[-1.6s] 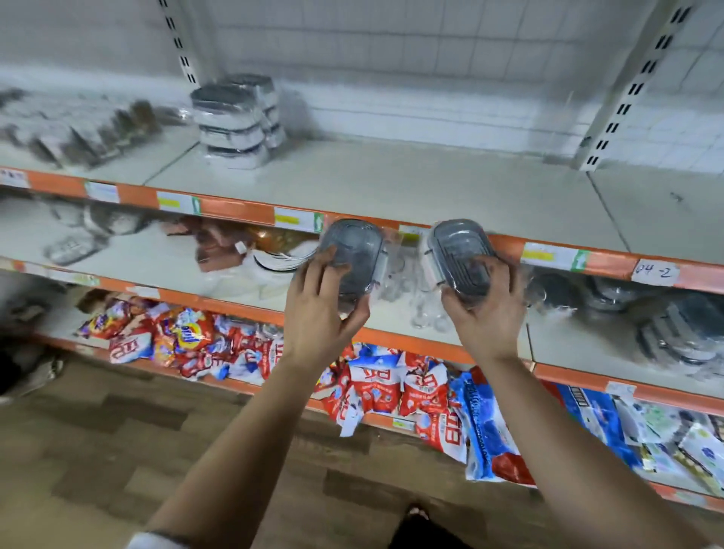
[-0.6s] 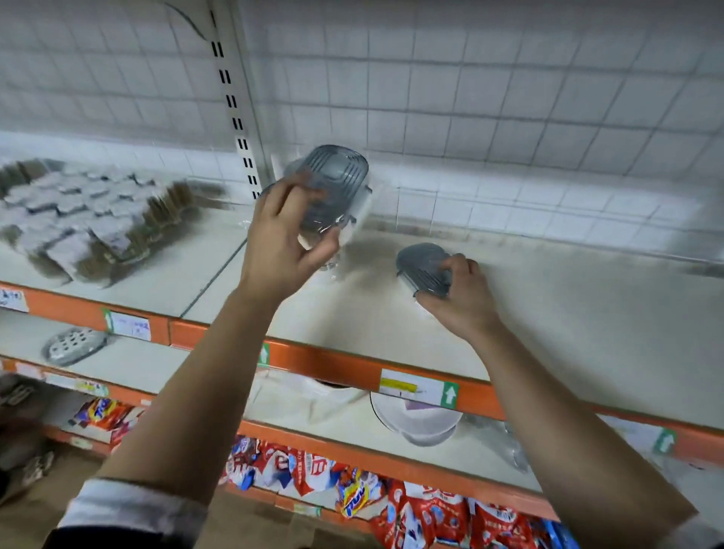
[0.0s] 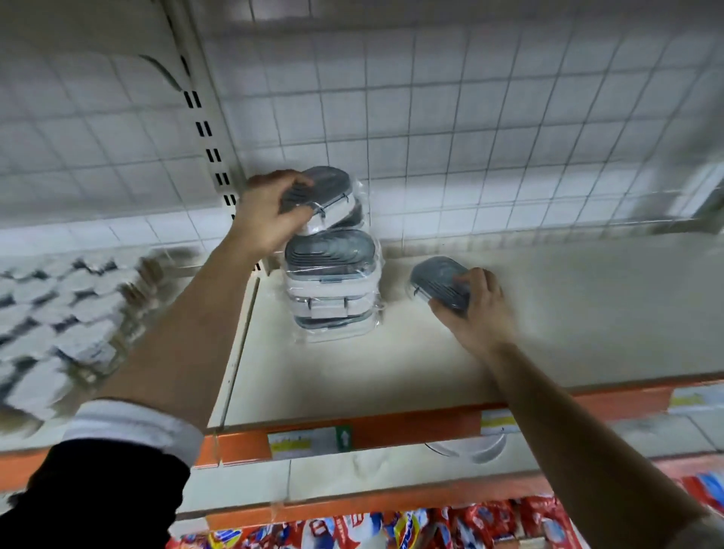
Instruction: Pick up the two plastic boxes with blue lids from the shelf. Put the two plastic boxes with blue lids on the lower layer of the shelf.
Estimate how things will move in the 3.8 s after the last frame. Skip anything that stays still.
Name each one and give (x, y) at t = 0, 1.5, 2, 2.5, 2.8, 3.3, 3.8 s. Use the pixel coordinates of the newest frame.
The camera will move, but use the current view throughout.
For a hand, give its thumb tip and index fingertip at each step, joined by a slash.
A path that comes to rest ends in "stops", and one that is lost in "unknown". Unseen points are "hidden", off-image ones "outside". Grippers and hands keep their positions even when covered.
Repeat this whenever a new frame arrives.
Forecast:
plastic box with blue lid: (440, 284) (424, 211) (321, 234) (314, 229) (321, 232) (321, 232) hidden
left hand: (315, 210)/(315, 192) (256, 304)/(259, 299) (255, 311)/(263, 304) (256, 310)/(264, 302) (259, 313)/(263, 310) (542, 397)/(528, 383) outside
right hand: (434, 302)/(457, 283) (424, 229)/(446, 213) (336, 237)/(331, 215) (340, 230)/(336, 213) (379, 233)/(376, 210) (698, 372)/(679, 351) outside

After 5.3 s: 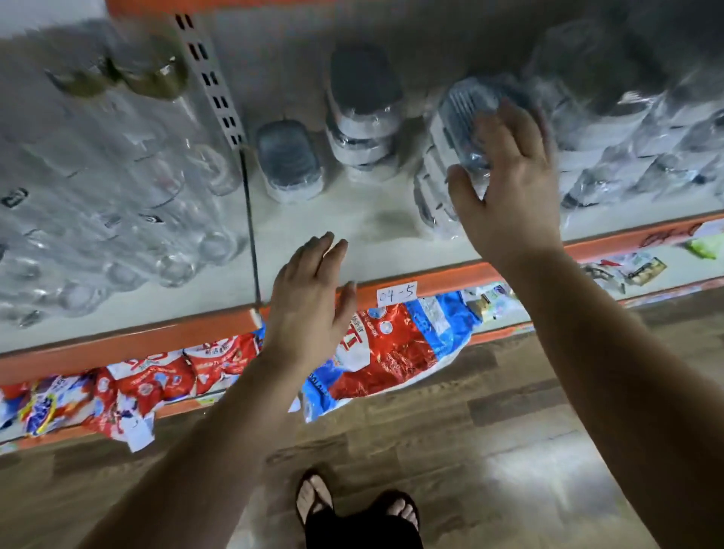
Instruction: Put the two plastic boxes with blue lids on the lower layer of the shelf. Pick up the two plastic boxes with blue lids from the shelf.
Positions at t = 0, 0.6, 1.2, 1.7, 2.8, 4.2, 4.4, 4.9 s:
plastic box with blue lid: (288, 160) (288, 152) (321, 219) (282, 337) hidden hidden hidden hidden
plastic box with blue lid: (477, 125) (456, 122) (449, 187) hidden hidden hidden hidden hidden
left hand: (350, 281)/(335, 251) (323, 197)/(299, 156) (336, 244)/(308, 230) (320, 371)/(269, 316) unknown
right hand: (460, 166)/(480, 127) (458, 149)/(478, 122) (434, 205)/(457, 172) (483, 310)/(529, 241) unknown

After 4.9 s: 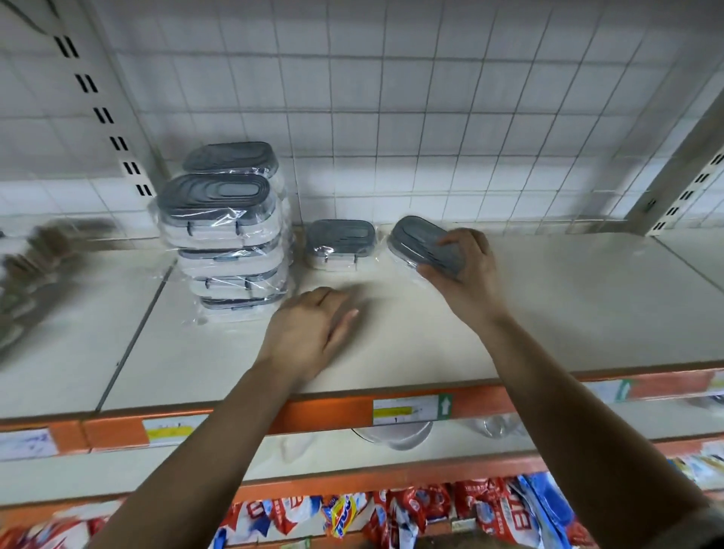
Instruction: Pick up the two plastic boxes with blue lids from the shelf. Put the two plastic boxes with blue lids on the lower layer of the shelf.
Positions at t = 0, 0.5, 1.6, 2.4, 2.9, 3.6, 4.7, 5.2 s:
plastic box with blue lid: (424, 248) (337, 221) stops
plastic box with blue lid: (675, 332) (675, 332) (675, 332) (675, 332) (675, 332) (675, 332) (711, 346) outside
left hand: (354, 311)/(345, 304) (327, 320)/(320, 333) (670, 470)/(640, 467) outside outside outside/(707, 387) (718, 365)/(696, 355) outside
right hand: (422, 268)/(436, 247) (346, 235)/(347, 216) outside outside outside outside outside outside

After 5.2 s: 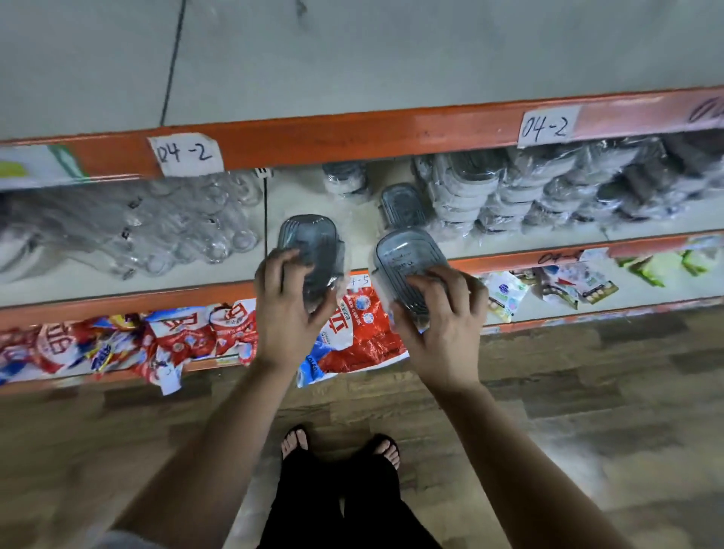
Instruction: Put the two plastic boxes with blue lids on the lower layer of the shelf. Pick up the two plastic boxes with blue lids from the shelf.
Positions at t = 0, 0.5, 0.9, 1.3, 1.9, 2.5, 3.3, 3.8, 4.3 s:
plastic box with blue lid: (311, 256) (95, 286) outside outside outside outside outside stops
plastic box with blue lid: (411, 269) (238, 278) outside outside outside outside outside outside outside
left hand: (334, 284)/(309, 271) (137, 331)/(96, 312) outside outside outside outside outside outside outside
right hand: (398, 300)/(413, 281) (266, 312)/(288, 280) outside outside outside outside outside outside outside

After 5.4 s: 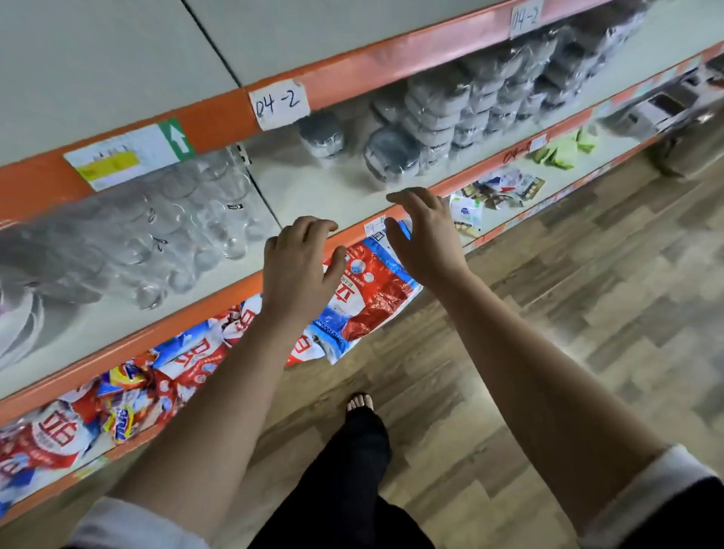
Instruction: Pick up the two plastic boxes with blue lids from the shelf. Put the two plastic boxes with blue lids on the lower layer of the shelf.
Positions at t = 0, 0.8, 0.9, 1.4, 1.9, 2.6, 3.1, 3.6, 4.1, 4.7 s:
plastic box with blue lid: (321, 131) (321, 131) (321, 131) (320, 122) (332, 143) (366, 191) (111, 129) outside outside outside
plastic box with blue lid: (391, 153) (391, 153) (390, 148) (396, 163) (410, 173) (452, 168) (350, 46) (46, 84) outside outside
left hand: (339, 247)/(330, 234) (359, 202)/(352, 190) (354, 187)/(345, 170) (346, 133)/(322, 118) (352, 159)/(333, 152) (399, 224)/(368, 210) (190, 178)/(127, 158) outside outside outside
right hand: (391, 221)/(391, 198) (387, 166)/(394, 145) (387, 167)/(395, 149) (394, 181)/(402, 171) (408, 193)/(416, 181) (454, 202)/(461, 180) (356, 94)/(365, 56) (77, 84)/(73, 68) outside outside

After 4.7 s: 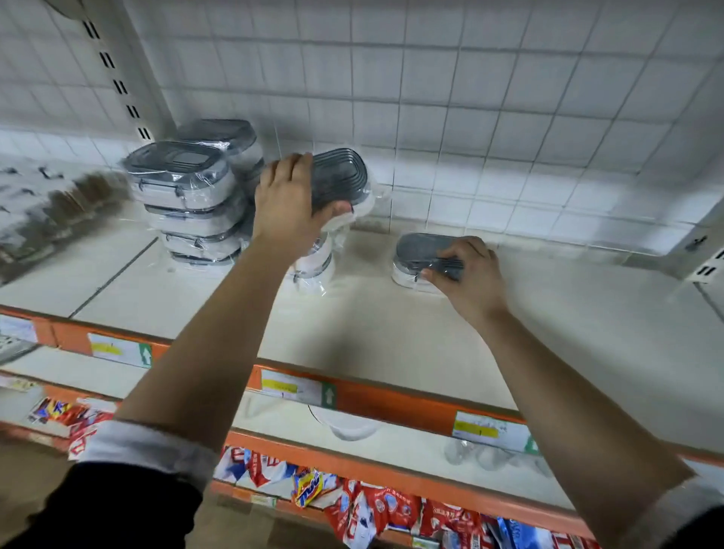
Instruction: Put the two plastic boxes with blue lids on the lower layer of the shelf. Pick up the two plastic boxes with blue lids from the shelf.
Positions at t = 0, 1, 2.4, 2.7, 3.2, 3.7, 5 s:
plastic box with blue lid: (337, 186) (309, 179) (299, 169) (299, 169) (299, 169) hidden hidden
plastic box with blue lid: (428, 261) (399, 263) (255, 213) (250, 209) (255, 214) hidden hidden
left hand: (350, 203)/(303, 158) (310, 193)/(307, 153) (231, 284)/(231, 290) (238, 288)/(236, 292) (351, 343)/(346, 343) outside outside/(717, 514)
right hand: (423, 275)/(438, 261) (397, 281)/(417, 266) (263, 224)/(285, 210) (261, 216)/(288, 207) (408, 312)/(423, 304) outside outside

